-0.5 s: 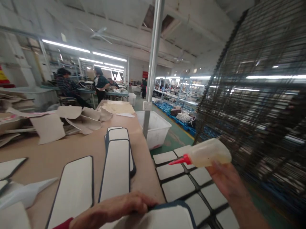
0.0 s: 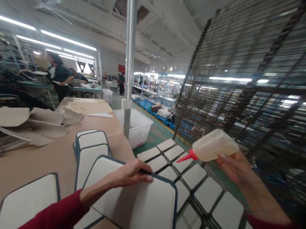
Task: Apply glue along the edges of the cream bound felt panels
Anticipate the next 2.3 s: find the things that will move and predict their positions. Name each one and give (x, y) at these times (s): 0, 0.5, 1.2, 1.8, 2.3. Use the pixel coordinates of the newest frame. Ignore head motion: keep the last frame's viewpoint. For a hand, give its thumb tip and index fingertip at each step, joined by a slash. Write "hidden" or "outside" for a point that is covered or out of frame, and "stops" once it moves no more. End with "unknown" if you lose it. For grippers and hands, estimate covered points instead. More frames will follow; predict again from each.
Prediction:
glue squeeze bottle with red nozzle: (213, 146) (218, 157) (235, 154) (232, 167) (229, 179)
cream felt panel with dark binding: (131, 197) (136, 183) (128, 204) (136, 224) outside
left hand: (153, 180)/(146, 184) (163, 177)/(161, 177) (159, 197)/(158, 191) (166, 209)/(167, 201) (167, 218)/(165, 207)
right hand: (217, 151)/(212, 138) (231, 161)/(220, 142) (242, 167)/(235, 139) unknown

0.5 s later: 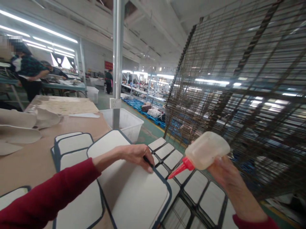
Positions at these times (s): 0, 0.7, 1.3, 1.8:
glue squeeze bottle with red nozzle: (205, 151) (219, 147) (216, 159) (214, 170)
cream felt panel with dark binding: (129, 184) (121, 207) (130, 226) outside
left hand: (156, 175)/(154, 176) (153, 195)/(152, 190) (161, 205)/(161, 197) (161, 214)/(159, 204)
right hand: (215, 154)/(206, 138) (224, 158)/(218, 135) unknown

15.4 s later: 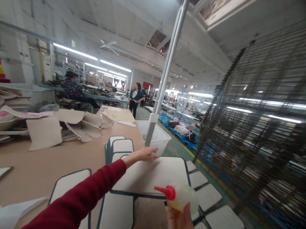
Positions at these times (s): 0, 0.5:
glue squeeze bottle with red nozzle: (182, 197) (220, 206)
cream felt panel with dark binding: (151, 176) (137, 172)
left hand: (158, 157)/(159, 152) (151, 158)/(152, 157)
right hand: (191, 200)/(187, 190) (225, 211)/(222, 202)

